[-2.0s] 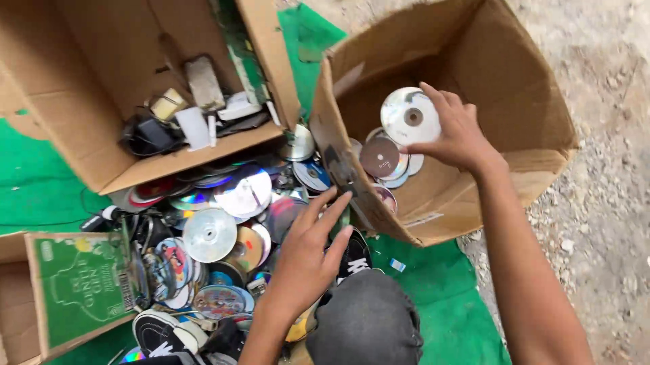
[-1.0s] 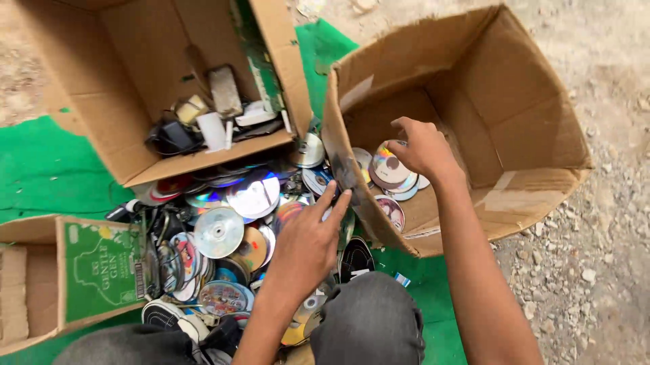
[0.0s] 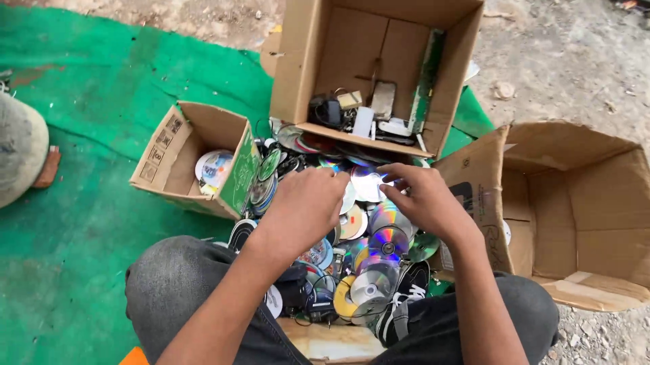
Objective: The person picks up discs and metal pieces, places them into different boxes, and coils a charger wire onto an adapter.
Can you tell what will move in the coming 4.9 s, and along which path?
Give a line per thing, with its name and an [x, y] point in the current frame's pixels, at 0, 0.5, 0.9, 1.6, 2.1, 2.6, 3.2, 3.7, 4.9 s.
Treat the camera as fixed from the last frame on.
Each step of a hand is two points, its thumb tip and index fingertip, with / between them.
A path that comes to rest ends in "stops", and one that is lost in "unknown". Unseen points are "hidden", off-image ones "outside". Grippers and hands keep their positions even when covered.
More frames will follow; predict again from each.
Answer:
translucent silver disc: [345, 196] [345, 196] [328, 194] [327, 187] [358, 170] [375, 178] [369, 190] [370, 190] [536, 189]
left hand: [338, 191]/[336, 192] [331, 196]/[331, 193] [302, 213]/[304, 200] [310, 225]/[315, 204] [326, 180]/[318, 139] [366, 209]/[366, 152] [346, 236]/[341, 145] [345, 230]/[349, 143] [515, 225]/[509, 178]
right hand: [384, 190]/[376, 171] [349, 188]/[344, 182] [328, 210]/[329, 176] [331, 202]/[329, 167] [353, 217]/[359, 125] [365, 222]/[375, 131] [361, 241]/[370, 139] [366, 240]/[358, 149] [511, 212]/[553, 169]

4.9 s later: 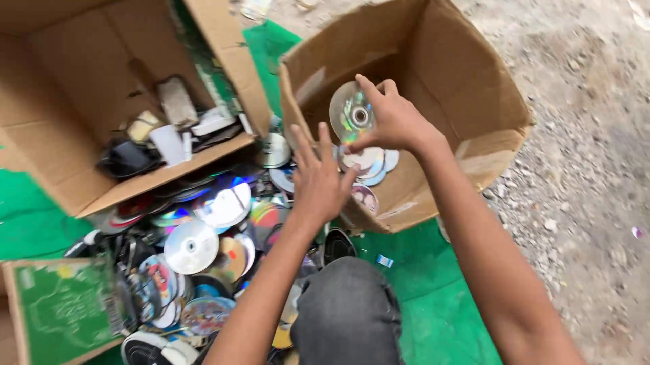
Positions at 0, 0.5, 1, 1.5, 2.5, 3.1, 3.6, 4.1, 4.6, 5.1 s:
translucent silver disc: [356, 115] [346, 117] [342, 117] hidden hidden hidden hidden hidden hidden hidden
shiny light blue disc: [191, 247] [191, 247] [191, 247] [191, 247] [191, 247] [169, 255] [85, 342] [99, 355] outside [88, 359]
left hand: [360, 169]/[322, 123] [341, 173]/[336, 123] [341, 173]/[332, 123] [321, 195]/[312, 195] outside/[96, 345] outside/[75, 338] outside/[18, 295] outside/[60, 287] outside/[82, 302] outside/[58, 313]
right hand: [350, 156]/[361, 79] [338, 138]/[354, 104] [342, 135]/[353, 119] [305, 130]/[311, 115] [207, 261]/[184, 224] [191, 280]/[154, 231] outside outside outside/[27, 327] outside/[18, 333]

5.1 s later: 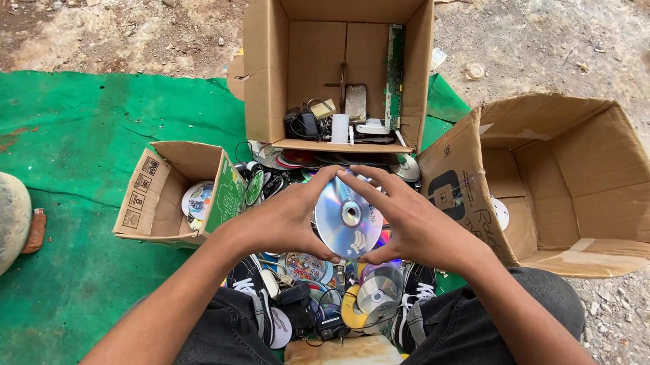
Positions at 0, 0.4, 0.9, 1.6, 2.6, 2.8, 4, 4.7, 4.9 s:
shiny light blue disc: [349, 214] [418, 188] [522, 157] [473, 166] hidden hidden hidden hidden [480, 162]
gray-green printed disc: hidden hidden [327, 206] [327, 206] [327, 206] [327, 206] [298, 182] [353, 201] [353, 201]
left hand: [337, 262]/[350, 178] [397, 237]/[387, 147] [494, 220]/[485, 179] [482, 240]/[487, 196] [328, 224]/[321, 215] [317, 228]/[307, 220] [288, 214]/[292, 212] [333, 241]/[342, 145] [338, 245]/[344, 151]
right hand: [363, 265]/[339, 175] [412, 240]/[403, 143] [500, 185]/[528, 135] [457, 181]/[480, 169] [370, 204]/[373, 204] [363, 209]/[361, 204] [317, 210]/[297, 173] [372, 243]/[341, 154] [376, 245]/[350, 148]

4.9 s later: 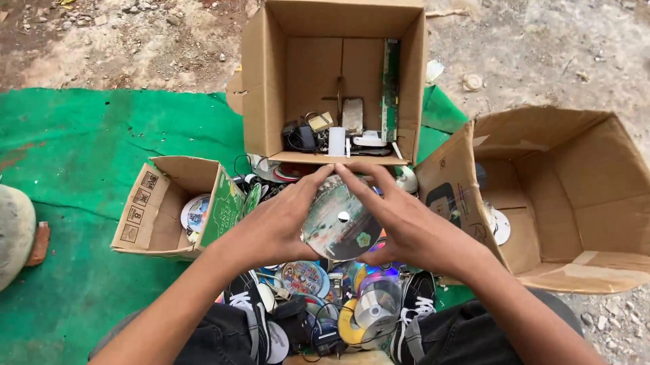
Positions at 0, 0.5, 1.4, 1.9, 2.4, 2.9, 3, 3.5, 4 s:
gray-green printed disc: [342, 217] [348, 193] [348, 175] [403, 172] [516, 177] [477, 178] stops
left hand: [329, 261]/[332, 166] [323, 231]/[319, 186] [329, 196]/[333, 174] [346, 219]/[351, 202] [487, 214]/[462, 176] [470, 229]/[446, 180] [471, 229]/[447, 179] [473, 221]/[454, 176] [388, 234]/[383, 218]
right hand: [367, 260]/[336, 165] [386, 226]/[361, 148] [347, 220]/[352, 131] [407, 213]/[399, 135] [498, 196]/[533, 156] [464, 190]/[492, 170] [462, 185]/[490, 168] [483, 181]/[486, 177] [411, 203]/[404, 177]

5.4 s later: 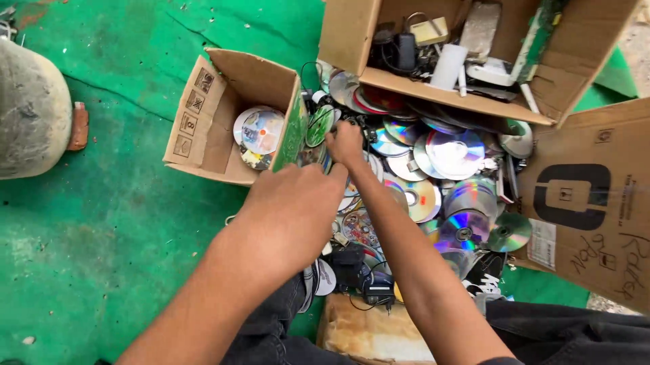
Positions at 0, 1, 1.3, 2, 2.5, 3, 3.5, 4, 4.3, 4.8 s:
green and white printed disc: [320, 126] [403, 173] [438, 180] [602, 289] [627, 300] [636, 306] [609, 295] [599, 296] [604, 296] [621, 300]
left hand: [321, 220]/[327, 190] [364, 184]/[361, 167] [376, 188]/[390, 149] [494, 297]/[591, 185] [506, 297]/[599, 187] [513, 305]/[614, 195] [481, 289]/[590, 191] [463, 276]/[582, 193] [472, 286]/[577, 187] [468, 276]/[578, 185]
right hand: [329, 134]/[333, 135] [422, 177]/[424, 173] [460, 172]/[459, 164] [618, 240]/[605, 230] [645, 248]/[625, 237] [637, 243]/[618, 232] [641, 249]/[617, 229] [634, 252]/[606, 228] [632, 254]/[615, 243] [649, 261]/[607, 222]

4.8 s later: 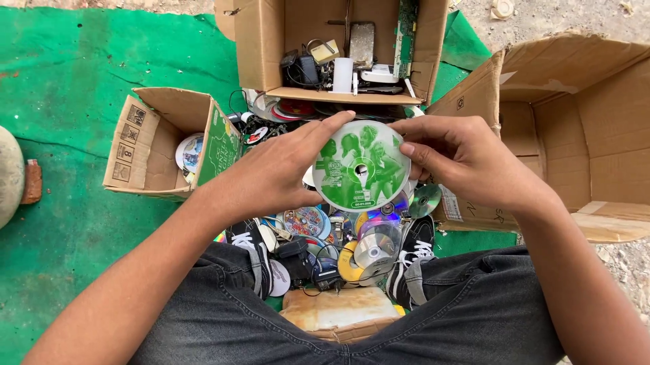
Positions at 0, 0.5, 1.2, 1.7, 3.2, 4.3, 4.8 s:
green and white printed disc: [361, 166] [382, 151] [528, 116] [539, 122] [558, 102] hidden hidden
pale silver disc: hidden hidden hidden hidden [382, 153] [319, 160] [313, 154]
left hand: [318, 200]/[351, 112] [350, 203]/[376, 87] [473, 160]/[517, 80] [501, 121]/[559, 108] [452, 118]/[450, 113] [291, 168]/[291, 153] [267, 158]/[262, 142]
right hand: [402, 150]/[383, 135] [414, 191]/[398, 93] [487, 206]/[492, 199] [480, 211]/[496, 189] [496, 200]/[514, 173] [316, 181]/[319, 140] [311, 181]/[319, 132]

